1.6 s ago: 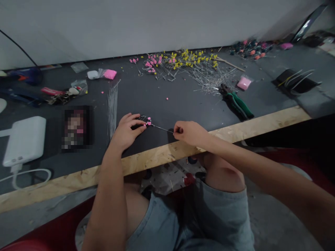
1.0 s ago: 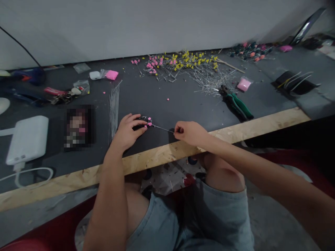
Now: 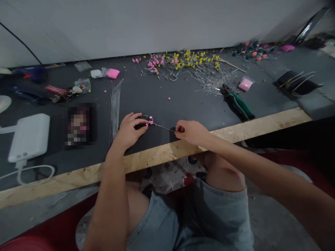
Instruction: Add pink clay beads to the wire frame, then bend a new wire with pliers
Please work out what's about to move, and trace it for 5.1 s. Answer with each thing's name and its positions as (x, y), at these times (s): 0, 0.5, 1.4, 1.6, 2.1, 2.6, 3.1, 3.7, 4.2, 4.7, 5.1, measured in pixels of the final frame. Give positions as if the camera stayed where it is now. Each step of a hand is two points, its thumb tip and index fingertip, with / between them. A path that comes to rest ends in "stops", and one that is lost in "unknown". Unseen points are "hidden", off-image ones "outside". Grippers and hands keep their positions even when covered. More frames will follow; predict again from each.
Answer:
looped wire frame with pink beads: (155, 124) (156, 124) (153, 116) (150, 113) (146, 104) (144, 89) stops
small piece of pink clay: (169, 98) (169, 98) (169, 98) (169, 98) (169, 98) (167, 105) (164, 113) (147, 113) hidden hidden hidden
left hand: (146, 127)/(148, 124) (146, 126)/(148, 124) (137, 121)/(138, 114) (138, 122)/(139, 115) (139, 122)/(141, 117) (145, 120)/(147, 116) (164, 113)/(165, 111) (148, 112)/(148, 111) (143, 116)/(141, 117) (145, 119)/(144, 119) (143, 115)/(144, 116)
right hand: (178, 133)/(178, 133) (178, 133)/(178, 133) (171, 128)/(173, 128) (164, 125)/(168, 128) (152, 111)/(157, 114) (168, 98)/(169, 99) (163, 109)/(162, 116) (156, 128)/(154, 128) (153, 123)/(146, 122) (153, 116)/(149, 116) (154, 117)/(150, 118)

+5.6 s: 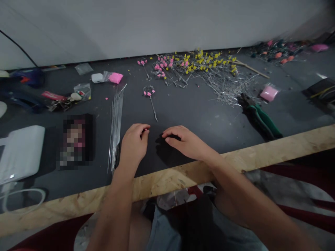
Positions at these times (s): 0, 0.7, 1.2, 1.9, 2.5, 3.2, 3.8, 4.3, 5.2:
left hand: (148, 131)/(151, 128) (144, 138)/(139, 129) (147, 141)/(142, 130) (154, 146)/(146, 132) (158, 143)/(149, 129) (159, 145)/(152, 131) (158, 149)/(154, 134) (158, 145)/(155, 133) (150, 134)/(152, 133)

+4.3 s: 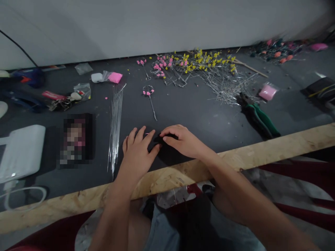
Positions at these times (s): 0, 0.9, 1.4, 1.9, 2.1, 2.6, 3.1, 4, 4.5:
left hand: (157, 144)/(154, 132) (149, 133)/(151, 132) (147, 138)/(147, 132) (146, 134)/(150, 132) (147, 133)/(150, 132) (144, 135)/(147, 129) (150, 142)/(148, 132) stops
right hand: (165, 138)/(160, 138) (166, 138)/(160, 138) (166, 138)/(160, 138) (166, 138)/(160, 139) (166, 138)/(160, 139) (166, 138)/(161, 139) (166, 138)/(161, 138) (158, 144)/(153, 133) (160, 138)/(155, 130)

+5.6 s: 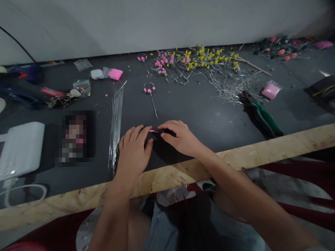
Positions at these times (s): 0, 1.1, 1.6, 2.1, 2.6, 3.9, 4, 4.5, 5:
left hand: (150, 139)/(152, 129) (151, 141)/(153, 130) (152, 142)/(155, 133) (152, 142)/(155, 133) (151, 142)/(156, 131) (156, 145)/(161, 136) (156, 144)/(161, 136) (151, 141)/(145, 129) (153, 143)/(149, 130)
right hand: (163, 134)/(158, 130) (164, 133)/(159, 132) (164, 133)/(159, 132) (165, 132)/(160, 132) (166, 130)/(161, 130) stops

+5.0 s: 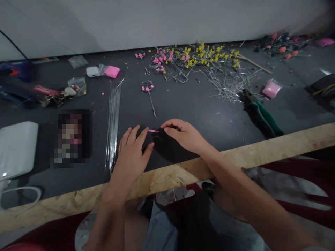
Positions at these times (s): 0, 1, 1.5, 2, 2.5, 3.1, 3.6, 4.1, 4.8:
left hand: (151, 143)/(147, 130) (152, 143)/(149, 131) (152, 143)/(148, 129) (152, 142)/(149, 131) (153, 143)/(150, 131) (157, 145)/(158, 135) (157, 144)/(155, 127) (157, 144)/(156, 128) (157, 145)/(155, 132)

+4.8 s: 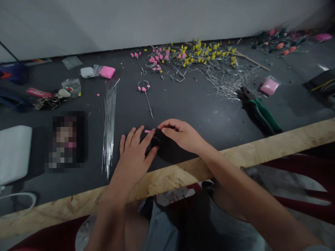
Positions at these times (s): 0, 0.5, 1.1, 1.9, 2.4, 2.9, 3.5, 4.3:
small piece of pink clay: (149, 131) (149, 131) (149, 130) (147, 131) hidden hidden (142, 131) (163, 136)
left hand: (154, 147)/(153, 133) (152, 146)/(150, 132) (151, 145)/(150, 131) (150, 144)/(148, 132) (149, 143)/(147, 131) (142, 136)/(148, 129) (142, 132)/(143, 130) (162, 140)/(165, 134)
right hand: (164, 129)/(158, 130) (164, 129)/(159, 131) (164, 129)/(159, 130) (164, 129)/(159, 130) (164, 129)/(159, 130) (164, 129)/(159, 130) (163, 129)/(158, 130) (166, 136)/(165, 141)

